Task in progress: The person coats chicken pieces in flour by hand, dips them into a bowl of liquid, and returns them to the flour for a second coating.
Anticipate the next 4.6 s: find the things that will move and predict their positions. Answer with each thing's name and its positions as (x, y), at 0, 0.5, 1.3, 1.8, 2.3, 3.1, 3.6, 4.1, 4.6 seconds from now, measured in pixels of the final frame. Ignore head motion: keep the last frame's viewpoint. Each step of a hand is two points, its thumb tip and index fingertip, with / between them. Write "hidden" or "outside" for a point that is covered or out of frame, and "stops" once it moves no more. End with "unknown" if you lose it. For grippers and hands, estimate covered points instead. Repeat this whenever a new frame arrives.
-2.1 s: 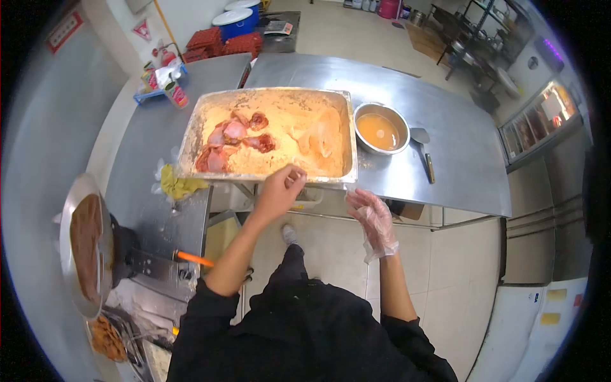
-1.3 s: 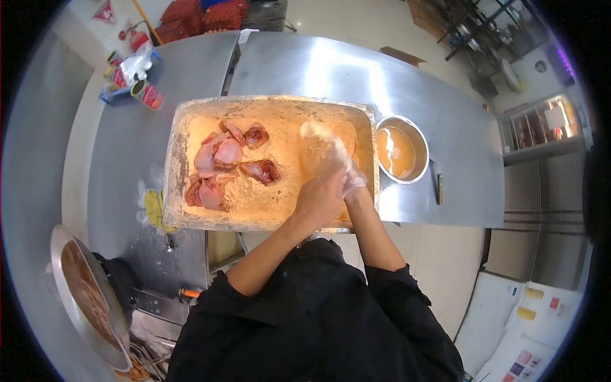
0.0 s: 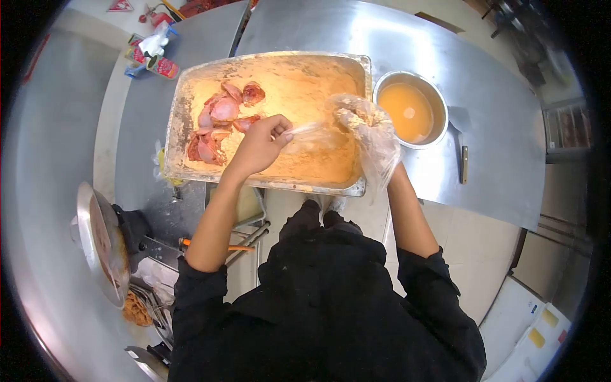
left hand: (291, 137)/(287, 134) (277, 126)/(279, 117) (261, 116)/(263, 106) (228, 106)/(244, 99) (248, 105)/(263, 98) (250, 116)/(262, 112) (255, 134)/(256, 131) (217, 90)/(246, 89) (218, 91)/(244, 88)
right hand: (343, 114)/(340, 103) (323, 125)/(321, 122) (280, 120)/(283, 112) (267, 129)/(264, 118) (251, 143)/(252, 133) (251, 152)/(255, 143) (267, 115)/(269, 107) (259, 115)/(266, 113) (228, 132)/(234, 126)

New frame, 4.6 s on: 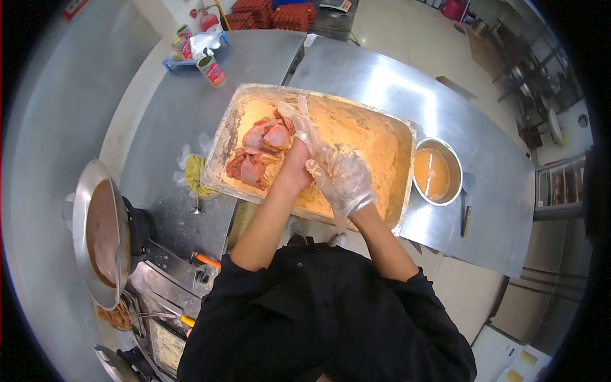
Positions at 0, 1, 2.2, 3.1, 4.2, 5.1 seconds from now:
left hand: (303, 121)/(327, 127) (281, 117)/(270, 121) (275, 119)/(268, 129) (287, 136)/(284, 135) (288, 159)/(288, 140) (288, 134)/(281, 129)
right hand: (316, 165)/(319, 160) (342, 177)/(340, 158) (298, 162)/(295, 142) (332, 134)/(341, 135) (320, 151)/(309, 153) (305, 154)/(308, 135)

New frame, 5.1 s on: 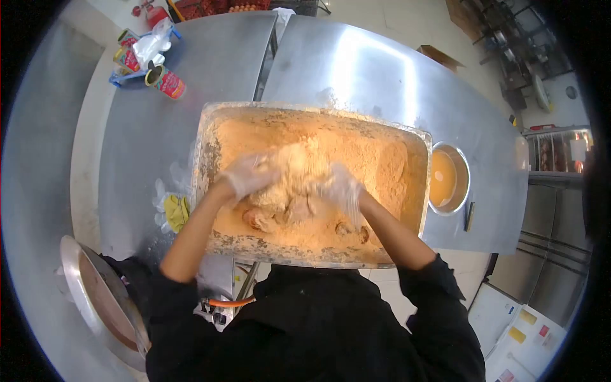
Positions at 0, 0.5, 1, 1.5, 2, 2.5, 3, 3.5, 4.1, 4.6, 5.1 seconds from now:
chicken drumstick: hidden hidden (369, 163) (355, 171) (342, 176) (343, 185) (369, 182) (375, 160) stops
left hand: (285, 176)/(270, 156) (266, 169)/(271, 138) (262, 165)/(258, 137) (337, 159)/(334, 153) (324, 156)/(326, 151) (323, 146)/(328, 142) (356, 146)/(356, 154) (331, 166)/(330, 148) (344, 166)/(348, 166) (332, 147)/(349, 161) (337, 152)/(342, 153)
right hand: (307, 190)/(305, 159) (298, 188)/(296, 171) (362, 173)/(357, 162) (342, 175)/(345, 166) (341, 175)/(344, 174) (343, 196)/(341, 172) (373, 178)/(371, 171) (368, 205)/(376, 187) (359, 183)/(359, 176) (357, 172)/(355, 164) (356, 170)/(357, 158)

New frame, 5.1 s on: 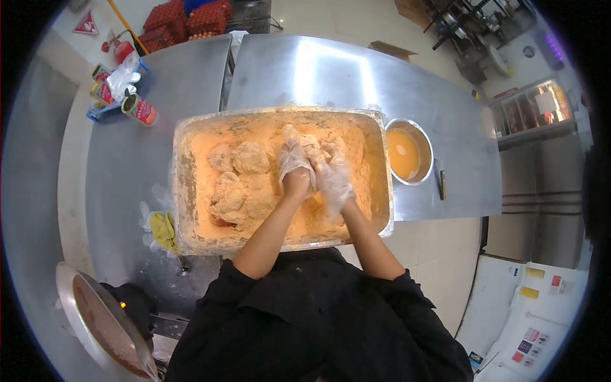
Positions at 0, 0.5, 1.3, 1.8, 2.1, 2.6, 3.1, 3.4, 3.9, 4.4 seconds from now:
small round chicken piece: hidden hidden hidden hidden hidden hidden (281, 149) (295, 143) (323, 144) (345, 144)
left hand: (294, 141)/(300, 144) (287, 135)/(307, 140) (258, 127)/(264, 128) (251, 135)/(252, 135) (255, 126)/(254, 125) (216, 133)/(213, 123) (248, 144)/(248, 142) (289, 144)/(291, 134) (300, 137)/(290, 116) (245, 131)/(206, 119)
right hand: (314, 155)/(314, 145) (313, 149)/(305, 151) (324, 174)/(325, 164) (309, 173)/(307, 157) (307, 152)/(309, 150) (250, 186)/(248, 186) (289, 156)/(295, 157) (307, 153)/(305, 145) (323, 147)/(322, 130) (252, 189)/(251, 176)

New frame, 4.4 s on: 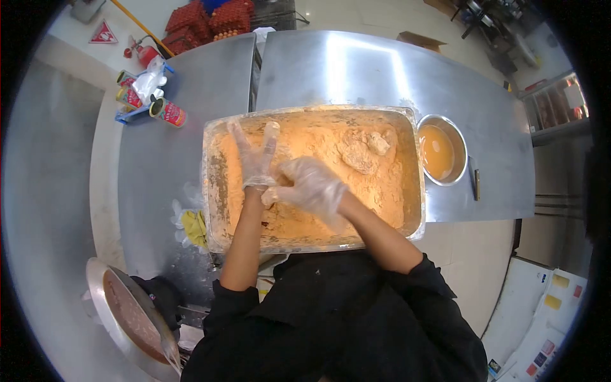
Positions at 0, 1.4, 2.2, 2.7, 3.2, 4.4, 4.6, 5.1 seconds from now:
pink chicken thigh: hidden (318, 164) (321, 154) (314, 158) (316, 163) (323, 170) (329, 169) (351, 158)
left hand: (273, 133)/(232, 122) (259, 154)/(260, 149) (301, 149)/(310, 157) (295, 143)/(286, 152) (287, 138)/(300, 148) (289, 139)/(306, 150) (306, 140)/(310, 144) (332, 135)/(324, 141)
right hand: (280, 192)/(279, 179) (316, 176)/(315, 157) (322, 160)/(317, 137) (317, 167)/(327, 149) (317, 173)/(322, 167) (324, 180)/(329, 180) (323, 166)/(327, 170) (360, 161)/(365, 154)

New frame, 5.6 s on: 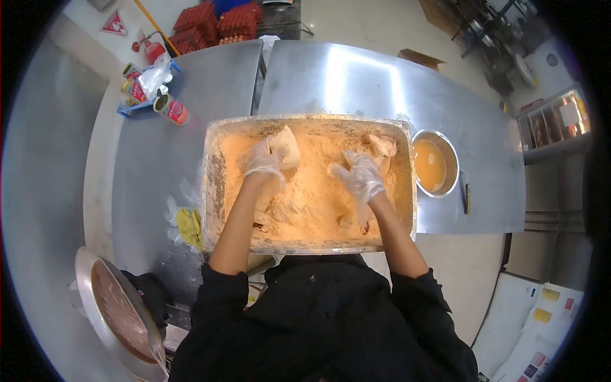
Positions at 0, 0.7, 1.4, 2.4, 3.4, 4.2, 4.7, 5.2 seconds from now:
reddish chicken piece: (284, 148) (315, 163) (313, 169) (316, 173) (333, 172) (352, 168) (340, 170) (342, 164)
left hand: (286, 151)/(272, 138) (260, 147)/(258, 147) (300, 146)/(304, 152) (298, 141)/(301, 148) (312, 148)/(294, 122) (335, 147)/(330, 145) (318, 134)/(325, 141) (331, 141)/(327, 139)
right hand: (334, 168)/(339, 164) (322, 176)/(325, 173) (316, 164)/(317, 163) (321, 160)/(323, 163) (301, 195)/(294, 202) (349, 165)/(356, 162) (344, 188)/(341, 159) (344, 160)/(343, 153)

